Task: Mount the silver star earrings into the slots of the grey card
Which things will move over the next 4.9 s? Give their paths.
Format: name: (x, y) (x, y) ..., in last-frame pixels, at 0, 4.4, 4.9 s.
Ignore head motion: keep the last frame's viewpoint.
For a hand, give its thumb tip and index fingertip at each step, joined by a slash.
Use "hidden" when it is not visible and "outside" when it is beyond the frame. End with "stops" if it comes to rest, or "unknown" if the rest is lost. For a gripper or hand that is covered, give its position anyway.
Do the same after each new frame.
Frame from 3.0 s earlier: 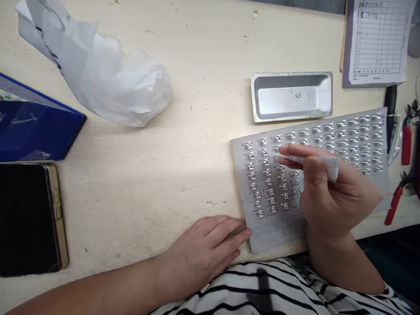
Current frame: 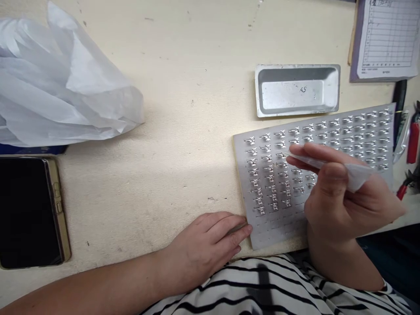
small translucent white cone applicator: (333, 170) (334, 171) (350, 161)
right hand: (311, 174)/(311, 146) (321, 170)/(319, 156) (338, 159)/(339, 143)

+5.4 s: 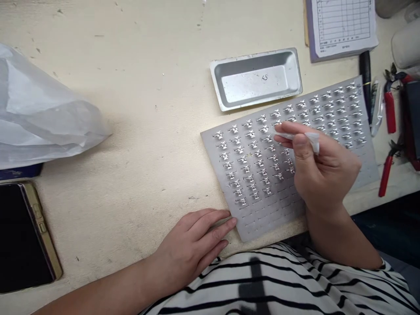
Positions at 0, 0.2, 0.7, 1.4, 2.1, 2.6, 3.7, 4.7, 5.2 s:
small translucent white cone applicator: (299, 138) (313, 140) (287, 146) (310, 143) (297, 126) (312, 126) (333, 124) (372, 127) hidden
left hand: (223, 238)/(235, 222) (224, 239)/(236, 223) (223, 239)/(236, 223) (224, 239)/(236, 223) (224, 239)/(236, 223) (224, 240)/(236, 223) (221, 239)/(236, 223) (207, 274)/(229, 265) unknown
right hand: (294, 141)/(287, 124) (304, 139)/(297, 123) (279, 148)/(275, 131) (299, 145)/(301, 119) (291, 130)/(284, 111) (305, 128)/(302, 108) (325, 123)/(320, 104) (362, 121)/(353, 105) unknown

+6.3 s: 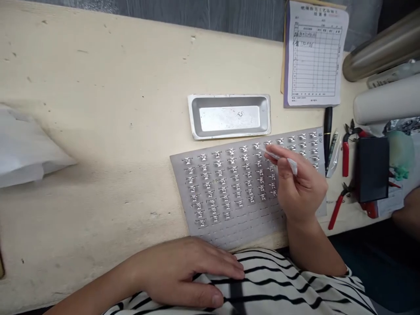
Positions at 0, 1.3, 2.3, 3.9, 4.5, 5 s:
small translucent white cone applicator: (283, 161) (298, 156) (292, 164) (313, 166) (300, 159) (326, 157)
left hand: (224, 313)/(258, 283) (224, 306)/(259, 274) (221, 309)/(254, 271) stops
right hand: (276, 163)/(274, 148) (293, 157)/(290, 143) (283, 167)/(281, 153) (303, 166)/(297, 150) (296, 159)/(287, 149) (320, 155)/(315, 142)

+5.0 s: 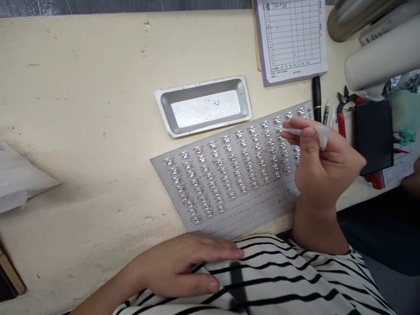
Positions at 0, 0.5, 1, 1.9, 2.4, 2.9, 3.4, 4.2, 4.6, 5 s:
small translucent white cone applicator: (308, 134) (295, 130) (310, 133) (301, 134) (344, 130) (311, 128) (311, 129) (315, 134) (314, 135) (342, 134)
left hand: (217, 300)/(252, 258) (217, 301)/(252, 260) (218, 297)/(254, 258) (219, 296)/(252, 259) (220, 296)/(253, 260) (218, 296)/(252, 257) (218, 296)/(252, 256) (218, 293)/(255, 256) stops
right hand: (303, 132)/(295, 119) (293, 130)/(282, 120) (308, 129)/(294, 119) (299, 133)/(285, 125) (341, 127)/(324, 117) (312, 126)/(293, 118) (312, 126)/(296, 118) (315, 132)/(299, 125) (314, 133)/(298, 127) (340, 129)/(325, 120)

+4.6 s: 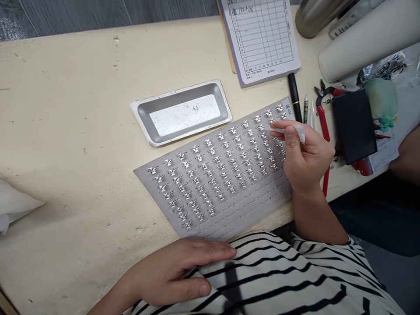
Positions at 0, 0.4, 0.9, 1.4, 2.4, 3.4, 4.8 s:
small translucent white cone applicator: (290, 131) (314, 128) (301, 125) (315, 124) (299, 121) (307, 116) (326, 122)
right hand: (289, 129)/(275, 125) (311, 123)/(297, 116) (300, 122)/(287, 116) (314, 121)/(300, 113) (298, 119)/(284, 111) (307, 114)/(294, 106) (329, 115)/(314, 110)

